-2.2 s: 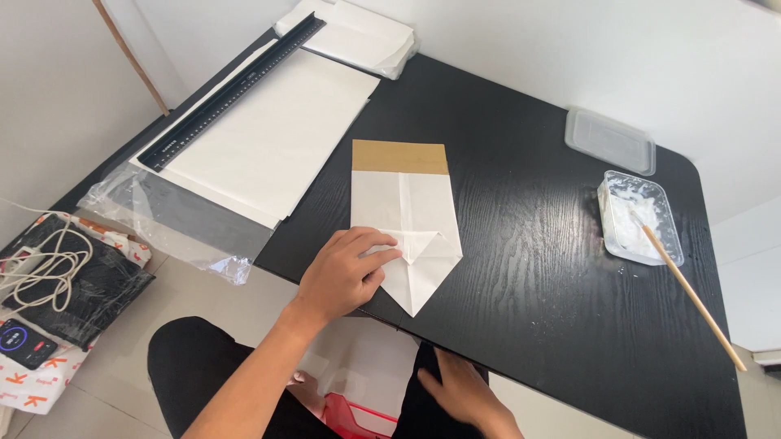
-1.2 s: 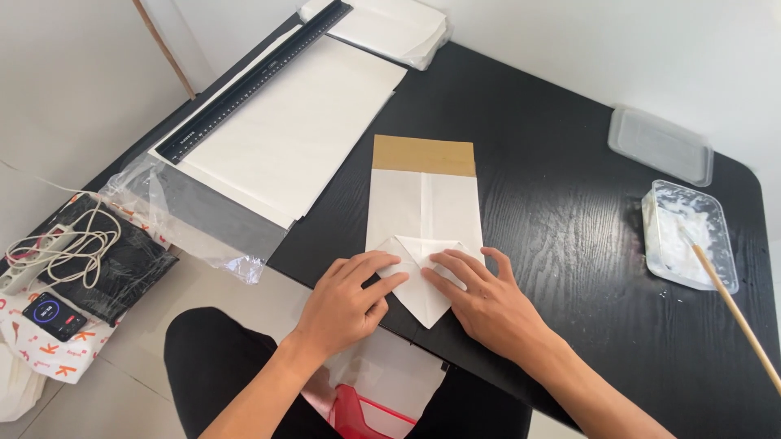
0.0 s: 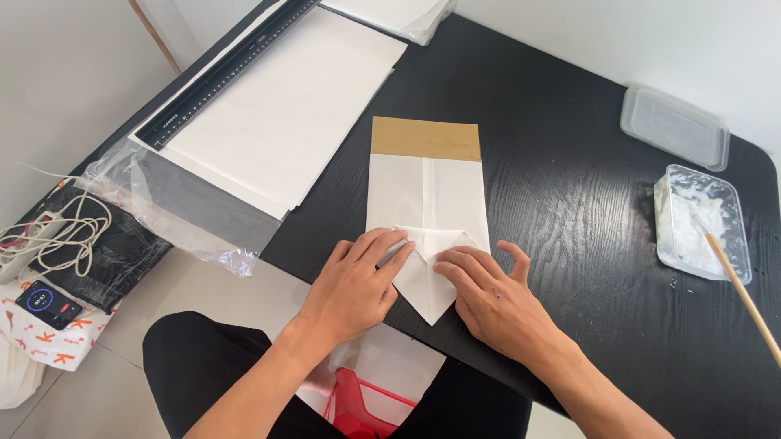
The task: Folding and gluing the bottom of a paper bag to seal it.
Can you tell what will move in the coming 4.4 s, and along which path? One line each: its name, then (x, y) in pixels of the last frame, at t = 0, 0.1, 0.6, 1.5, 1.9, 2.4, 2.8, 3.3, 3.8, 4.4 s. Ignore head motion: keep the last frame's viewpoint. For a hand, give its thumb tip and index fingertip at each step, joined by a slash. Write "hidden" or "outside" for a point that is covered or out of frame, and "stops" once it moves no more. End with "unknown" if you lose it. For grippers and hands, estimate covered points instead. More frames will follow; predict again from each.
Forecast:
white paper bag with brown band: (428, 207) (429, 208) (429, 208) (431, 211) (431, 211) (432, 213) (430, 226) (425, 237) stops
left hand: (387, 276)/(411, 246) (386, 276)/(411, 246) (385, 282)/(418, 257) (371, 401)/(384, 321) (370, 359)/(402, 351) (379, 325)/(425, 313) (405, 330)/(418, 304) (412, 332)/(410, 330) (425, 338)/(426, 319) (445, 327)/(442, 336)
right hand: (468, 285)/(439, 270) (469, 286)/(439, 270) (466, 288)/(437, 268) (474, 286)/(461, 276) (467, 321)/(455, 305) (459, 342)/(443, 318) (457, 347)/(450, 325) (458, 348)/(456, 333) (460, 335)/(458, 326) (464, 342)/(455, 326)

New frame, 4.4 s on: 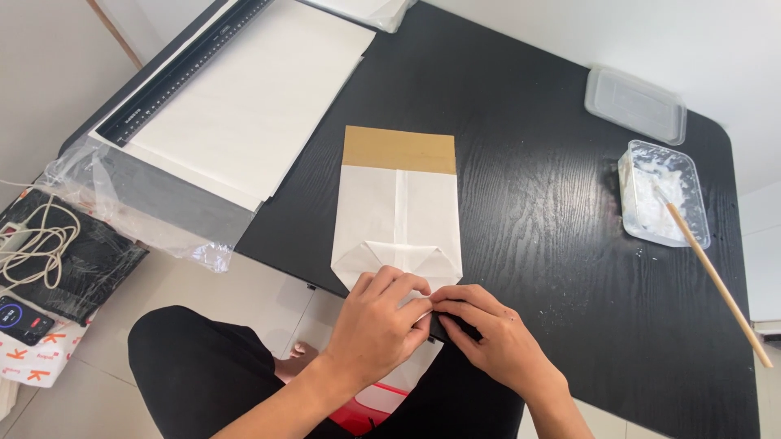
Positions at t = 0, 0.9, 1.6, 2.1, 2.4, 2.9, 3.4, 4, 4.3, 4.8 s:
white paper bag with brown band: (399, 221) (400, 222) (397, 224) (401, 231) (402, 233) (398, 232) (396, 220) (390, 210) (389, 209) (387, 203)
left hand: (423, 306)/(420, 314) (410, 320)/(402, 332) (398, 333)/(387, 333) (371, 316)/(373, 315) (365, 317)/(366, 313) (362, 314)/(362, 312) (383, 306)/(378, 303) (392, 287)/(385, 288) (384, 283)/(398, 268) (382, 273)/(403, 252)
right hand: (442, 319)/(433, 304) (438, 327)/(431, 305) (438, 323)/(433, 306) (426, 341)/(434, 317) (424, 339)/(432, 319) (427, 332)/(432, 319) (437, 306)/(438, 305) (434, 286)/(438, 289) (432, 279)/(439, 283) (434, 281)/(437, 269)

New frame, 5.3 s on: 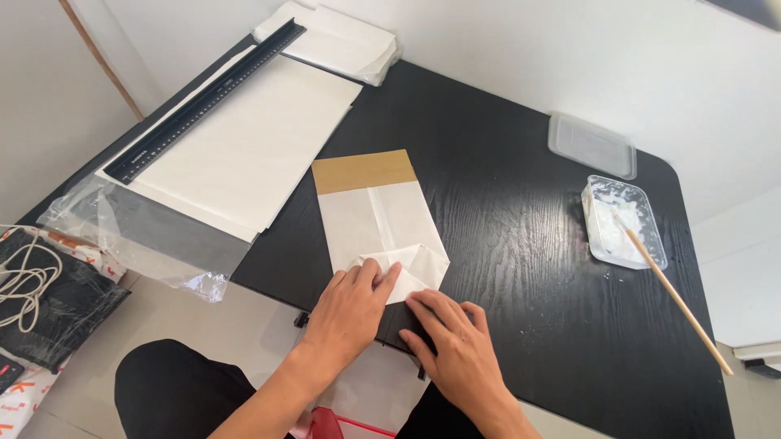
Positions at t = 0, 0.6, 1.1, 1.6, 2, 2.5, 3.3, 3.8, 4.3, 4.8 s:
white paper bag with brown band: (378, 224) (386, 218) (390, 215) stops
long wooden glue brush: (670, 290) (670, 290) (715, 282) (739, 214) (726, 218) (731, 219) (595, 266) (580, 265) (578, 262) (577, 259)
left hand: (368, 289)/(395, 265) (377, 283)/(405, 258) (395, 292)/(390, 295) (393, 296)/(392, 299) (398, 298)/(395, 302) stops
right hand: (405, 332)/(410, 300) (593, 320)/(612, 299) (693, 277)/(709, 264) (741, 212)/(738, 215) (727, 217)/(718, 225) (758, 258)/(748, 238) (584, 270)/(570, 274) (566, 272)/(552, 276) (563, 269)/(550, 272) (561, 265)/(551, 268)

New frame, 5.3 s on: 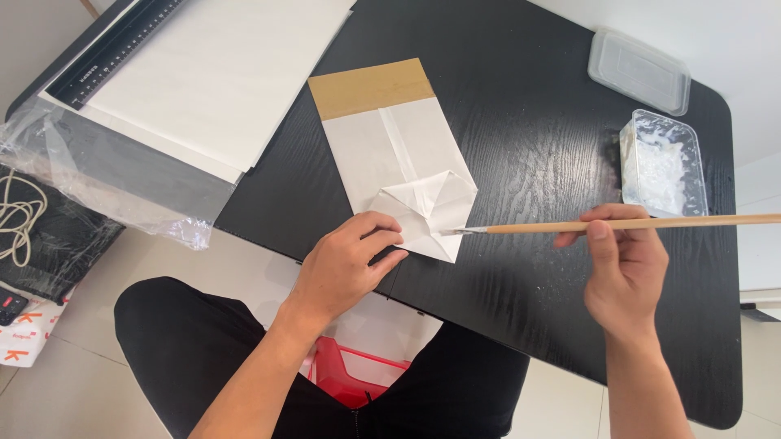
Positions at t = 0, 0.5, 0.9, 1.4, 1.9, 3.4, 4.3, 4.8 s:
long wooden glue brush: (625, 224) (589, 224) (592, 228) (599, 234) (589, 233) (631, 248) (646, 231) (649, 235)
left hand: (401, 251)/(397, 246) (400, 253)/(400, 238) stops
right hand: (598, 221)/(585, 219) (539, 222)/(529, 222) (540, 228)/(531, 227) (550, 231)/(541, 231) (541, 232)/(531, 230) (601, 243)/(592, 240) (625, 227)/(610, 227) (618, 232)/(610, 230)

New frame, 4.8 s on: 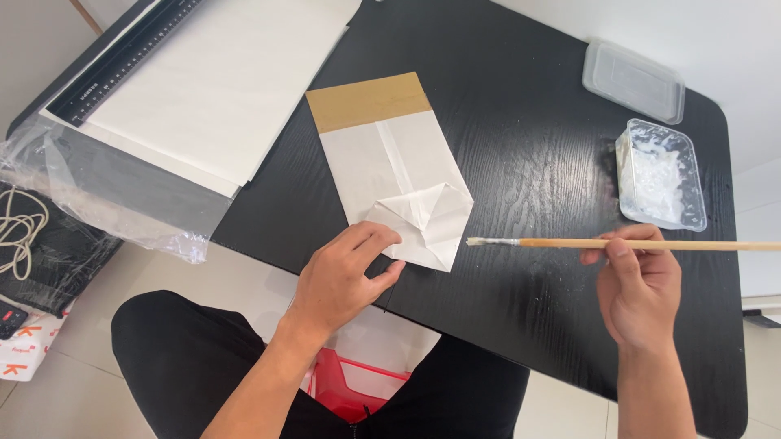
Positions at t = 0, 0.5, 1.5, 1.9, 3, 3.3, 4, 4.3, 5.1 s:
long wooden glue brush: (647, 245) (637, 245) (625, 245) (629, 244) outside (709, 272) (644, 233) (627, 229) (619, 238)
right hand: (615, 242)/(607, 240) (601, 236)/(590, 244) (583, 236)/(573, 248) (586, 233)/(577, 244) (757, 242)/(765, 243) (704, 260)/(703, 254) (602, 233)/(596, 230) (579, 233)/(575, 230) (562, 245)/(560, 241)

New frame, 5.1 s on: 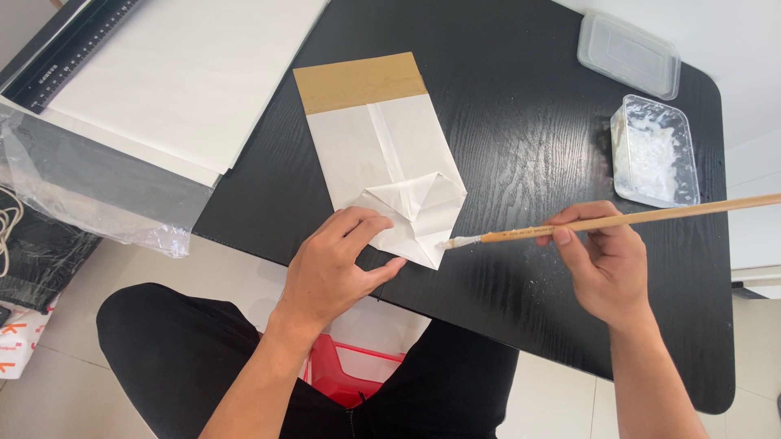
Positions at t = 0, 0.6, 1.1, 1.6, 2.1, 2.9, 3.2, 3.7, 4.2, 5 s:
white paper bag with brown band: (381, 154) (381, 153) (381, 156) (403, 170) (403, 165) stops
long wooden glue brush: (616, 221) (611, 236) (592, 215) (558, 176) (514, 142) (510, 158) (518, 160) stops
left hand: (399, 258)/(387, 229) (399, 257)/(386, 228) (392, 255)/(386, 227) (372, 268)/(382, 218) (379, 270)/(386, 197) (382, 266)/(390, 185) (384, 262)/(386, 188) stops
right hand: (558, 229)/(556, 225) (560, 240)/(555, 236) (546, 224)/(540, 215) (513, 194)/(502, 187) (467, 169)/(455, 170) (462, 186)/(452, 188) (473, 188)/(464, 192) (464, 181)/(458, 184) (469, 179)/(461, 182) (469, 184)/(462, 189)

